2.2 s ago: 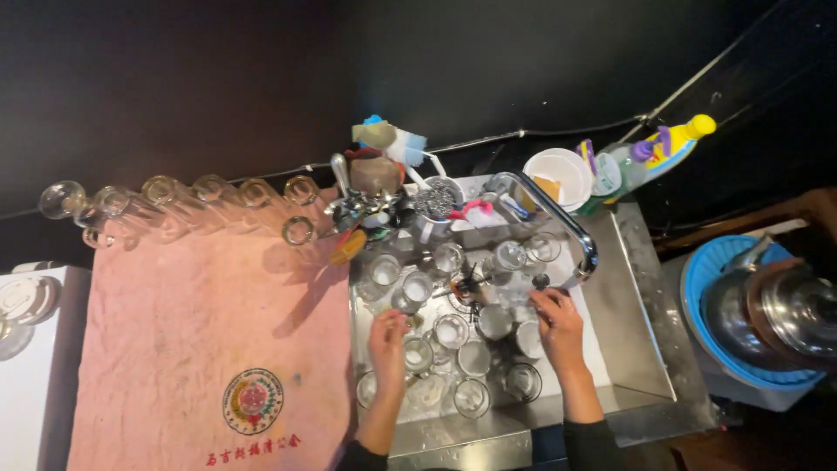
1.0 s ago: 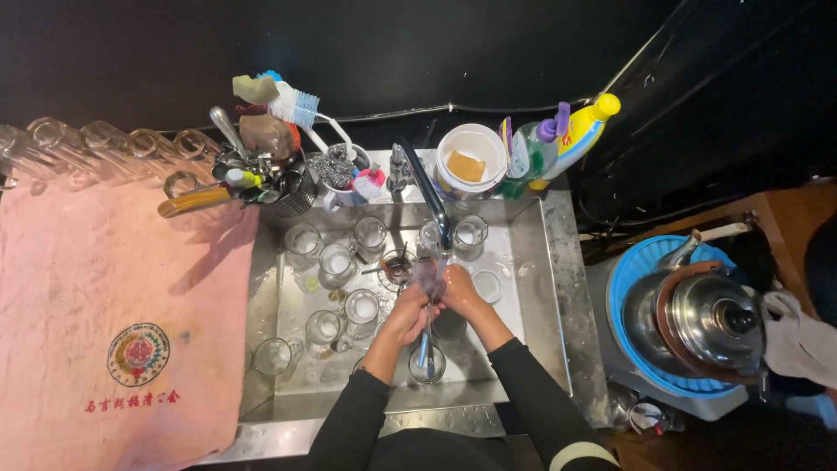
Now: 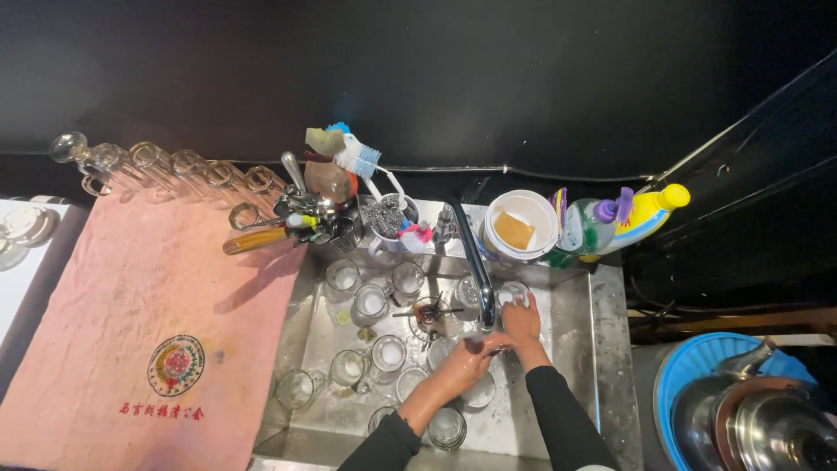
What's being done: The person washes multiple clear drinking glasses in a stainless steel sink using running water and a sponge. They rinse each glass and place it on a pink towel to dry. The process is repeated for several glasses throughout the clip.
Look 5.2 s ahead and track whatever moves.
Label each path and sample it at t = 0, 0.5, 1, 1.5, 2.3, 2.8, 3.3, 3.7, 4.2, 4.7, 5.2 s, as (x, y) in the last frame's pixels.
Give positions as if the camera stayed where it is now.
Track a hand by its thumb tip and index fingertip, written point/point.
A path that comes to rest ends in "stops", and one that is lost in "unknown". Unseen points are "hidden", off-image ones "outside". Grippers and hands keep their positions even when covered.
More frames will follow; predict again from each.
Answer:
long metal spoon: (476, 358) (470, 353) (436, 325) (407, 309) (313, 243) (322, 218) hidden hidden hidden hidden hidden
tall clear faceted glass: (510, 301) (533, 338) (471, 347) (466, 340) (487, 356) (470, 357) (455, 345) (463, 372) (450, 362) (468, 347) (461, 339)
left hand: (484, 357)/(512, 348) (486, 355)/(503, 343) (435, 317)/(458, 306) (417, 307)/(431, 304) (324, 237)/(337, 240) (322, 212)/(327, 209) (387, 263)/(375, 240) (454, 335)/(455, 346) (446, 316)/(452, 326) (469, 369)/(474, 324) (461, 362)/(451, 319)
right hand: (510, 323)/(509, 307) (519, 338)/(520, 339) (470, 362)/(471, 358) (467, 356)/(467, 348) (479, 367)/(485, 369) (471, 375)/(474, 375) (456, 349)/(462, 351) (470, 318)/(471, 323) (454, 323)/(469, 306) (447, 354)/(449, 345) (444, 349)/(445, 349)

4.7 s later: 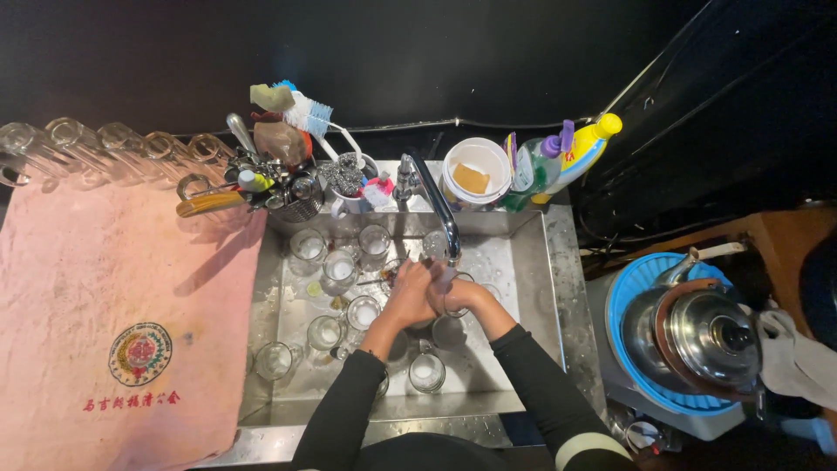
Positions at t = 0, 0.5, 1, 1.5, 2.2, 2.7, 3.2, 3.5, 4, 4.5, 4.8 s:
tall clear faceted glass: (438, 293) (431, 285) (429, 318) (417, 308) (427, 301) (433, 285) (433, 268) (428, 295) (423, 315) (411, 304) (429, 286)
left hand: (442, 312)/(441, 270) (433, 307)/(420, 270) (416, 267)/(417, 259) (414, 304)/(405, 284) (445, 335)/(401, 275) (384, 311)/(364, 291) (395, 301)/(387, 285) (414, 293)/(406, 283) (404, 300)/(422, 309) (393, 311)/(385, 298) (372, 307)/(364, 297)
right hand: (419, 303)/(420, 296) (416, 294)/(417, 296) (421, 251)/(425, 263) (428, 273)/(426, 260) (410, 303)/(439, 266) (417, 291)/(456, 249) (413, 279)/(448, 242) (421, 277)/(437, 251) (435, 268)/(453, 292) (427, 273)/(431, 289) (422, 280)/(441, 286)

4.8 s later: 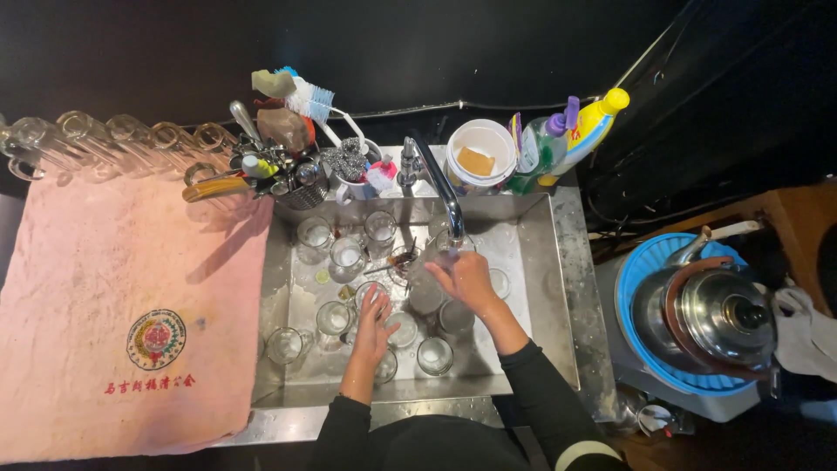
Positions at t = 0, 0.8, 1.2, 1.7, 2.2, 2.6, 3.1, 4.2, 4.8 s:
tall clear faceted glass: (437, 271) (430, 290) (424, 284) (277, 294) (121, 204) (160, 189) (165, 184) stops
tall clear faceted glass: (434, 353) (434, 353) (433, 355) (442, 349) (419, 254) (415, 271) (431, 253) (431, 282) (437, 272)
left hand: (381, 293)/(373, 283) (438, 310)/(410, 269) (402, 293)/(395, 289) (306, 310)/(285, 275) (164, 206)/(124, 182) (193, 189)/(158, 173) (227, 262)/(202, 255) (427, 285)/(423, 271) (435, 287)/(433, 260)
right hand: (430, 265)/(449, 271) (462, 263)/(451, 272) (425, 364)/(428, 361) (444, 367)/(444, 362) (427, 251)/(445, 263) (439, 284)/(449, 269) (441, 279)/(444, 270) (429, 246)/(435, 239) (423, 284)/(429, 286)

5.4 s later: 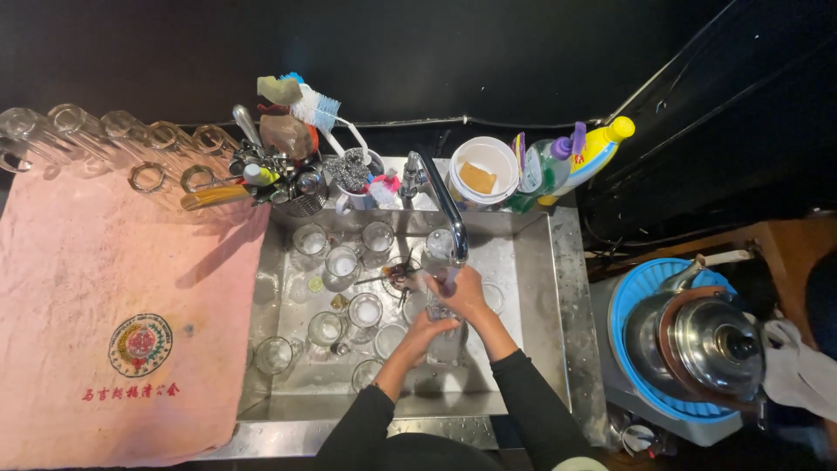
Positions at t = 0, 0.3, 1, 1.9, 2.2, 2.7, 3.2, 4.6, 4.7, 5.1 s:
tall clear faceted glass: (443, 321) (442, 314) (445, 328) (443, 307) (437, 309) (435, 312) (432, 332) (342, 294) (329, 305) (366, 314)
tall clear faceted glass: (439, 247) (439, 247) (439, 247) (439, 247) (439, 247) (439, 247) (439, 247) (439, 247) (439, 247) (441, 280)
left hand: (466, 318)/(446, 300) (450, 297)/(423, 299) (465, 270)/(454, 284) (462, 349)/(425, 293) (444, 333)/(407, 277) (393, 308)/(390, 295) (424, 336)/(441, 339) (345, 321)/(317, 280) (334, 328)/(309, 296) (324, 330)/(359, 295)
right hand: (431, 280)/(442, 289) (438, 275)/(452, 276) (459, 292)/(435, 299) (420, 280)/(446, 289) (419, 283)/(442, 293) (431, 275)/(453, 288) (440, 274)/(451, 295) (436, 253)/(436, 252) (442, 257)/(440, 256) (480, 268)/(473, 272)

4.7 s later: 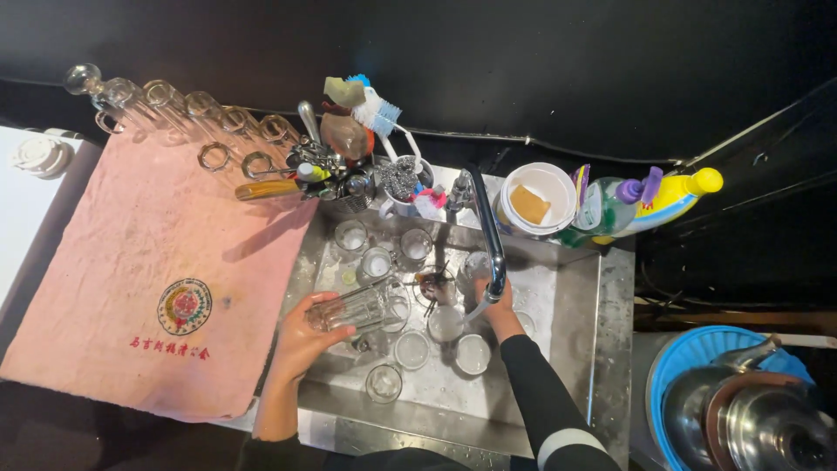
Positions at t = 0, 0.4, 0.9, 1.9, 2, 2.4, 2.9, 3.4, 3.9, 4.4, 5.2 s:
tall clear faceted glass: (353, 311) (388, 328) (434, 456) (109, 199) (134, 177) (180, 149) (182, 156) stops
tall clear faceted glass: (476, 271) (471, 300) (452, 329) (454, 299) (443, 294) (459, 305) (452, 299) (437, 353) (453, 334) (465, 311) (468, 321)
thin metal stirrer: hidden (522, 294) (520, 305) (516, 335) (516, 335) (516, 335) (516, 335) (516, 335) (516, 335) hidden hidden
left hand: (355, 333)/(337, 296) (344, 334)/(385, 304) (378, 461)/(450, 417) (138, 197)/(104, 189) (161, 184)/(130, 171) (213, 165)/(190, 141) (204, 195)/(146, 181) (447, 315)/(450, 309) (453, 287)/(458, 300) (467, 342)/(466, 290) (462, 330)/(457, 297)
right hand: (477, 277)/(475, 275) (515, 295)/(507, 298) (479, 320)/(492, 333) (459, 306)/(471, 309) (454, 309)/(464, 317) (469, 322)/(482, 335) (456, 311)/(463, 318) (452, 310)/(465, 326) (451, 301)/(467, 276) (462, 316)/(461, 316) (452, 317)/(451, 317)

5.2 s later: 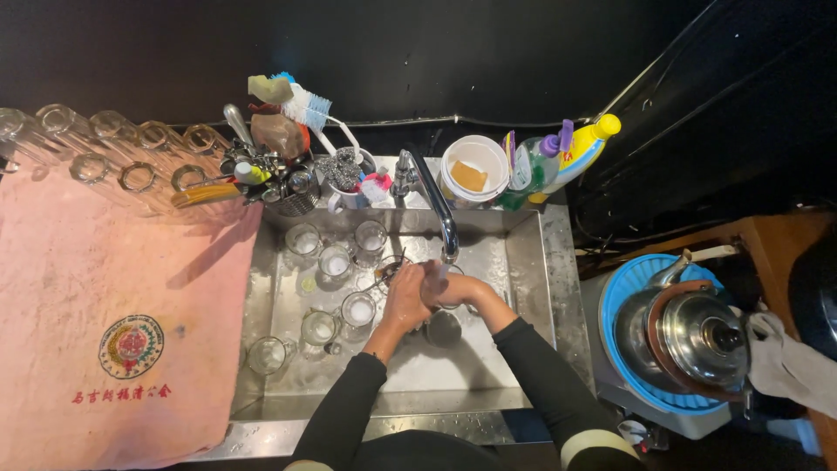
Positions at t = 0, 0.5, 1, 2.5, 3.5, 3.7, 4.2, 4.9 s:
tall clear faceted glass: (438, 287) (436, 314) (443, 325) (423, 310) (419, 308) (418, 298) (428, 283) (336, 291)
left hand: (433, 303)/(423, 273) (426, 271)/(424, 272) (433, 270)/(428, 282) (401, 297)/(408, 283) (381, 307)/(409, 306) (377, 313)/(411, 313) (400, 298)/(420, 301) (334, 313)/(320, 278)
right hand: (422, 292)/(421, 293) (435, 257)/(435, 264) (413, 313)/(428, 276) (418, 277)/(439, 285) (441, 261)/(439, 276) (427, 255)/(439, 282) (510, 266)/(505, 272) (373, 328)/(369, 317)

